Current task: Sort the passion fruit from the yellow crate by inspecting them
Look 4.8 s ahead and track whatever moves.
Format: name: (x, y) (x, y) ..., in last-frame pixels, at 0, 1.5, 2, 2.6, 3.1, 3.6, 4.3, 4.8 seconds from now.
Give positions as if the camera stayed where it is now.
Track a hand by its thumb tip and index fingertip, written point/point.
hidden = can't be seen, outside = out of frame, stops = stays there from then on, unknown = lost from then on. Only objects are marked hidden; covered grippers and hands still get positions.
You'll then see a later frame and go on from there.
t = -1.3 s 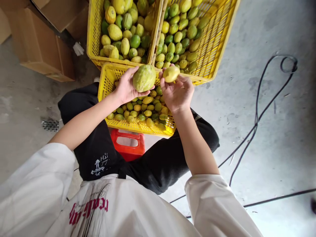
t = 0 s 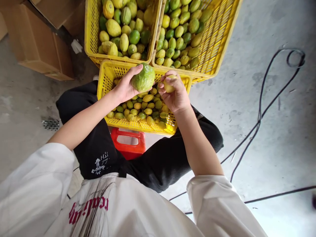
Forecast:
large bumpy green fruit: (144, 78) (144, 68) (141, 74) (141, 68) (144, 73) (147, 73) (142, 74) (148, 77)
small smooth yellow fruit: (169, 84) (172, 74) (170, 80) (172, 81) (168, 81) (168, 83) (172, 77) (175, 80)
left hand: (140, 65)/(150, 67) (134, 59)/(144, 59) (132, 58)/(145, 64) (132, 58)/(145, 58) (137, 59)/(148, 65) (134, 63)/(146, 63) (135, 60)/(145, 63) (139, 58)/(150, 66)
right hand: (165, 75)/(169, 76) (177, 67)/(171, 68) (173, 69)/(169, 70) (171, 73)/(173, 72) (172, 73)/(168, 70) (168, 74)/(168, 73) (180, 65)/(167, 73) (180, 61)/(174, 74)

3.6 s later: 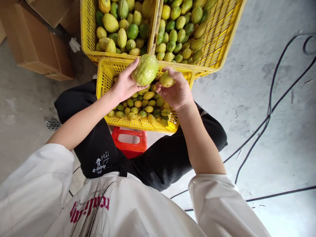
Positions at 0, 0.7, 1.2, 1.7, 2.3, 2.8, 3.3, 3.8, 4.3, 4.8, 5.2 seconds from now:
large bumpy green fruit: (146, 70) (140, 71) (146, 73) (138, 68) (141, 71) (141, 80) (143, 76) (141, 75) (141, 76) (143, 66) (144, 71)
small smooth yellow fruit: (167, 79) (171, 73) (175, 76) (172, 72) (174, 81) (174, 77) (171, 83) (160, 80) (164, 80) (176, 83) (167, 83)
left hand: (131, 60)/(144, 59) (132, 56)/(143, 59) (136, 54)/(148, 62) (127, 52)/(142, 57) (132, 59)/(144, 60) (141, 60)/(149, 72) (137, 55)/(149, 67) (139, 64)/(144, 64) (138, 62)/(144, 66) (139, 50)/(148, 55) (137, 50)/(150, 60)
right hand: (167, 70)/(167, 69) (180, 59)/(166, 68) (179, 55)/(174, 70) (182, 60)/(176, 62) (170, 69)/(176, 69) (181, 68)/(178, 68) (166, 70)/(169, 73) (164, 68)/(162, 71) (167, 64)/(164, 72) (177, 73)/(176, 77) (167, 71)/(166, 75)

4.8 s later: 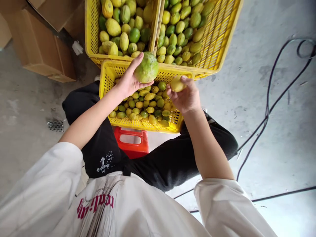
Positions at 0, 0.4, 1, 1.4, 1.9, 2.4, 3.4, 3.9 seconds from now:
large bumpy green fruit: (147, 68) (147, 72) (140, 62) (140, 61) (145, 67) (144, 68) (141, 60) (145, 68)
small smooth yellow fruit: (178, 84) (169, 84) (178, 70) (179, 79) (173, 78) (175, 70) (162, 70) (176, 75)
left hand: (142, 52)/(151, 58) (140, 53)/(153, 63) (132, 42)/(147, 53) (132, 43)/(146, 52) (140, 54)/(147, 57) (136, 55)/(147, 54) (131, 55)/(144, 51) (137, 56)/(148, 56)
right hand: (179, 74)/(178, 79) (169, 72)/(168, 77) (176, 64)/(181, 62) (181, 72)/(182, 70) (170, 74)/(175, 69) (182, 68)/(182, 62) (164, 66)/(166, 64) (175, 66)/(177, 64)

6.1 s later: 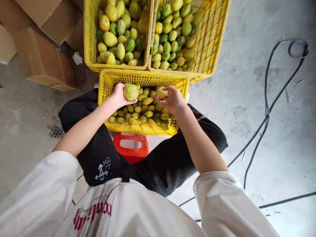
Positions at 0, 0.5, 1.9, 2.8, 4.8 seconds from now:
large bumpy green fruit: (131, 92) (126, 45) (126, 45) (126, 45) hidden
left hand: (136, 78)/(138, 82) (100, 49)/(115, 47) (131, 112)/(132, 110) (130, 118)/(133, 118) (130, 120)/(130, 119)
right hand: (162, 79)/(160, 85) (168, 65)/(164, 62) (147, 108)/(145, 106) (145, 112)/(144, 110) (145, 106)/(143, 105)

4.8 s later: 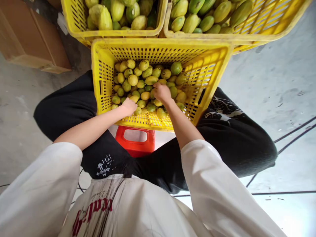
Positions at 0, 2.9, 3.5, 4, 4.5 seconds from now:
left hand: (134, 111)/(134, 108) (145, 120)/(152, 117) (143, 117)/(149, 117) (142, 113)/(147, 112) (145, 89)/(138, 84)

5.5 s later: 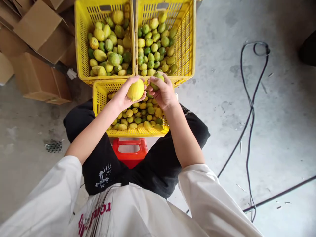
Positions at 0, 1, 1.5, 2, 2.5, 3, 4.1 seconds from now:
large pointed yellow fruit: (136, 90) (133, 75) (138, 83) (135, 77) (133, 70) (137, 81) (138, 84)
left hand: (139, 71)/(142, 79) (121, 67)/(138, 65) (134, 69)/(144, 74) (121, 68)/(139, 66) (120, 66)/(138, 61) (129, 71)/(143, 71) (130, 69)/(147, 73)
right hand: (149, 74)/(154, 76) (167, 69)/(160, 65) (152, 72)/(156, 77) (155, 77)/(157, 76) (162, 74)/(160, 61) (151, 79)/(151, 78) (145, 92)/(154, 78)

